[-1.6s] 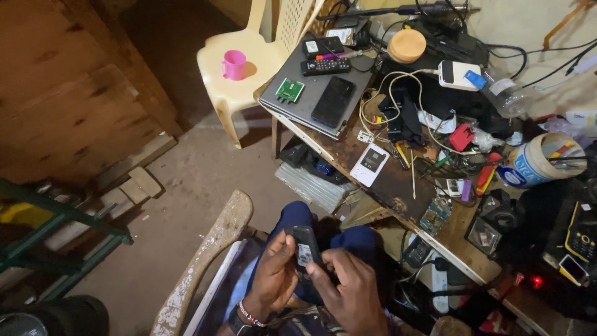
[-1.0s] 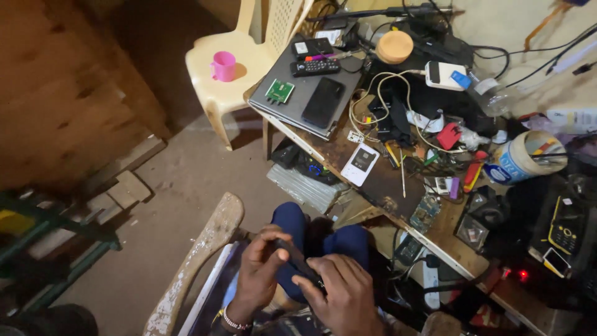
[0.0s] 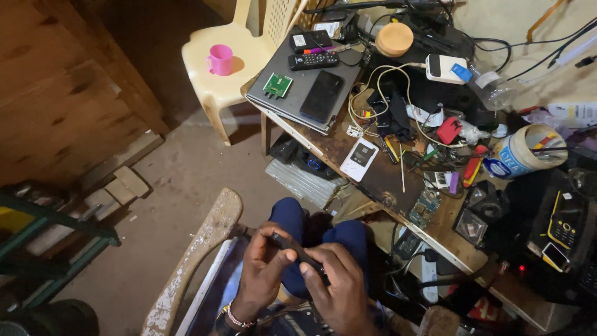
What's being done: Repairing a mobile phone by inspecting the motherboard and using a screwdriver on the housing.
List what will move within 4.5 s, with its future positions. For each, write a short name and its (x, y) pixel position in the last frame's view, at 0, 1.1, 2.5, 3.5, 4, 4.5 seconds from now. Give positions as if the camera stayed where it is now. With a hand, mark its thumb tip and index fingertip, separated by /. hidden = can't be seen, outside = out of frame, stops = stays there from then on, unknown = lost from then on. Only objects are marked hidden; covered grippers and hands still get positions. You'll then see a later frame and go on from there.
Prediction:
black smartphone with white label: (298, 254) (303, 252) (307, 264) (322, 253) (320, 250) (325, 247)
left hand: (293, 249)/(287, 241) (295, 248)/(297, 234) (293, 258)/(295, 248) (299, 250)/(314, 259) (302, 249)/(316, 256) (307, 264)/(310, 257)
right hand: (306, 264)/(305, 252) (311, 260)/(315, 250) (320, 267)/(318, 260) (344, 248)/(336, 247) (340, 249)/(336, 246) (340, 264)/(351, 227)

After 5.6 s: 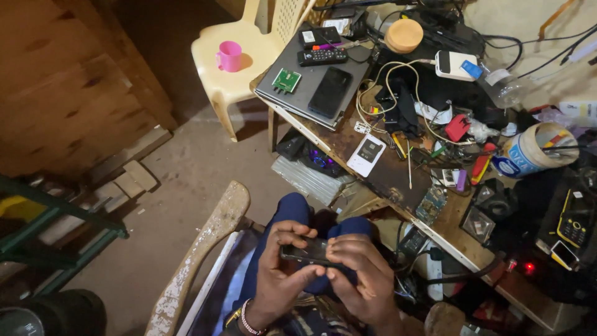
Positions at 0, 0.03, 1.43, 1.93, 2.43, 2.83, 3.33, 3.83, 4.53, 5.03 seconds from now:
black smartphone with white label: (315, 253) (315, 253) (305, 241) (302, 236) (305, 217) (313, 199) (315, 210) (310, 220) (329, 224) (331, 256)
green-handled screwdriver: (438, 152) (438, 152) (438, 152) (438, 152) (438, 152) (422, 160) (400, 171) (390, 164) (405, 192) (379, 232)
left hand: (322, 266)/(305, 246) (321, 267)/(305, 247) (313, 242)/(294, 224) (283, 218)/(321, 219) (293, 200)/(314, 202) (299, 180)/(323, 182) (304, 188)/(325, 192) (296, 197)/(321, 200) (310, 193)/(341, 193) (317, 216)/(351, 220)
right hand: (332, 268)/(327, 257) (332, 268)/(326, 256) (326, 250)/(322, 240) (319, 244)/(310, 248) (386, 190)/(377, 193) (439, 155)/(450, 150) (404, 170)/(411, 171) (392, 166)/(400, 164) (408, 197)/(419, 194) (383, 241)/(396, 232)

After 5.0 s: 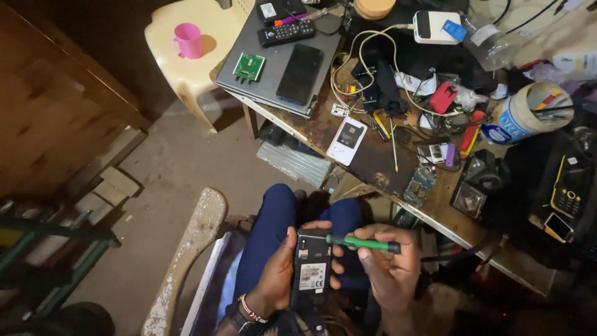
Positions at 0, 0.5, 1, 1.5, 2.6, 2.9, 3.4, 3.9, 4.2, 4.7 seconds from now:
black smartphone with white label: (312, 269) (310, 275) (310, 273) (303, 256) (298, 257) (297, 253) (292, 248) (286, 239) (270, 247) (282, 249)
green-handled screwdriver: (359, 243) (356, 248) (354, 263) (339, 272) (346, 277) (342, 271) (334, 268) (358, 237) (376, 176) (360, 165)
left hand: (292, 228)/(331, 225) (292, 235)/(331, 231) (291, 237)/(329, 227) (309, 255)/(317, 236) (300, 257)/(313, 234) (301, 256)/(313, 233) (294, 249)/(308, 227) (308, 237)/(298, 212) (287, 232)/(280, 215) (298, 231)/(294, 223)
right hand: (365, 251)/(378, 239) (363, 259)/(375, 245) (362, 274)/(370, 264) (340, 286)/(349, 275) (343, 285)/(361, 273) (343, 282)/(358, 270) (331, 278)/(347, 266) (357, 244)/(371, 231) (379, 178)/(382, 175) (363, 168)/(365, 162)

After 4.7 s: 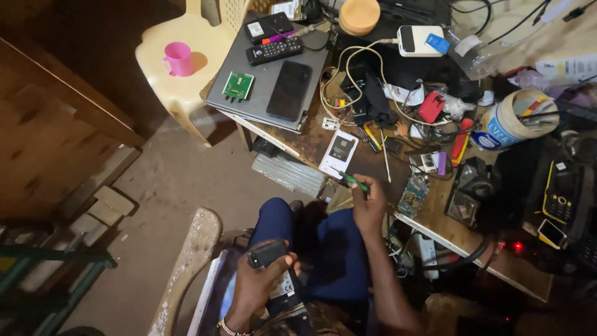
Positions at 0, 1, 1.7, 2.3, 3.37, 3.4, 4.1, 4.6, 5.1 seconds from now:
black smartphone with white label: (276, 273) (282, 278) (280, 288) (280, 294) (284, 306) (285, 307) (286, 310) (286, 309) (286, 300)
green-handled screwdriver: (353, 181) (352, 234) (352, 281) (349, 288) (352, 278) (352, 278) (351, 275) (352, 283) (349, 295)
left hand: (292, 255)/(288, 246) (284, 264)/(290, 240) (270, 270)/(291, 249) (269, 275)/(291, 255) (284, 284)/(299, 252) (285, 284)/(300, 254) (287, 289)/(303, 258) (289, 288)/(304, 259) (296, 288)/(302, 256)
right hand: (356, 184)/(358, 178) (361, 240)/(367, 232) (356, 286)/(366, 267) (356, 294)/(365, 274) (360, 288)/(372, 269) (359, 288)/(371, 268) (357, 284)/(368, 265) (357, 295)/(369, 277) (352, 304)/(362, 288)

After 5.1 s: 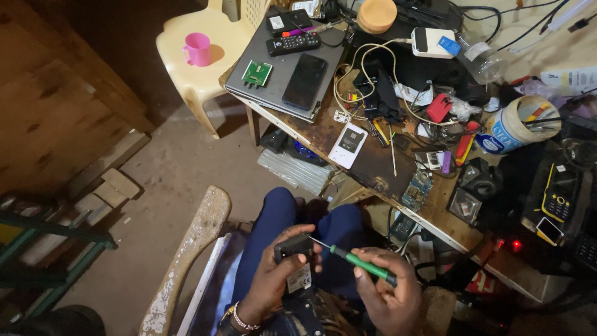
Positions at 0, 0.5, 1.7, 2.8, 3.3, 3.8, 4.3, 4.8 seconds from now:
black smartphone with white label: (297, 265) (290, 252) (284, 248) (273, 258) (269, 256) (286, 249) (303, 260) (301, 262)
green-handled screwdriver: (357, 261) (335, 259) (331, 255) (373, 175) (370, 170) (375, 189) (342, 258) (340, 260)
left hand: (307, 253)/(313, 228) (303, 246)/(305, 228) (297, 242)/(300, 223) (273, 238)/(276, 220) (258, 236)/(271, 224) (261, 221)/(292, 210) (283, 224)/(322, 216) (280, 226)/(320, 218)
right hand: (360, 270)/(370, 256) (331, 267)/(336, 252) (327, 264)/(334, 249) (377, 176)/(379, 176) (373, 170)/(374, 169) (377, 193)/(381, 191) (347, 264)/(353, 254) (345, 267)/(349, 255)

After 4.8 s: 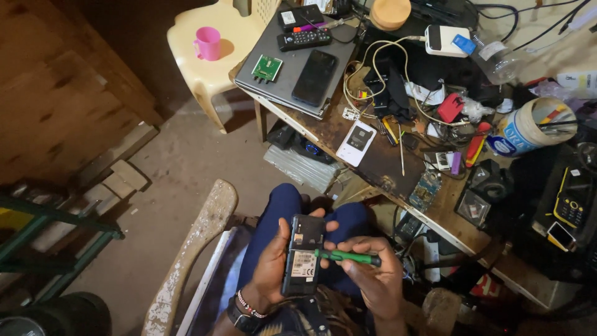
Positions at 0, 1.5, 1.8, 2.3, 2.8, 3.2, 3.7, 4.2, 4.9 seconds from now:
left hand: (284, 219)/(324, 212) (301, 242)/(307, 228) (304, 241)/(309, 226) (303, 240)/(307, 224) (304, 239)/(309, 225) (303, 241)/(309, 226) (301, 240)/(306, 225) (302, 240)/(308, 224) (303, 238)/(311, 219)
right hand: (348, 262)/(353, 250) (357, 261)/(364, 250) (357, 263)/(365, 253) stops

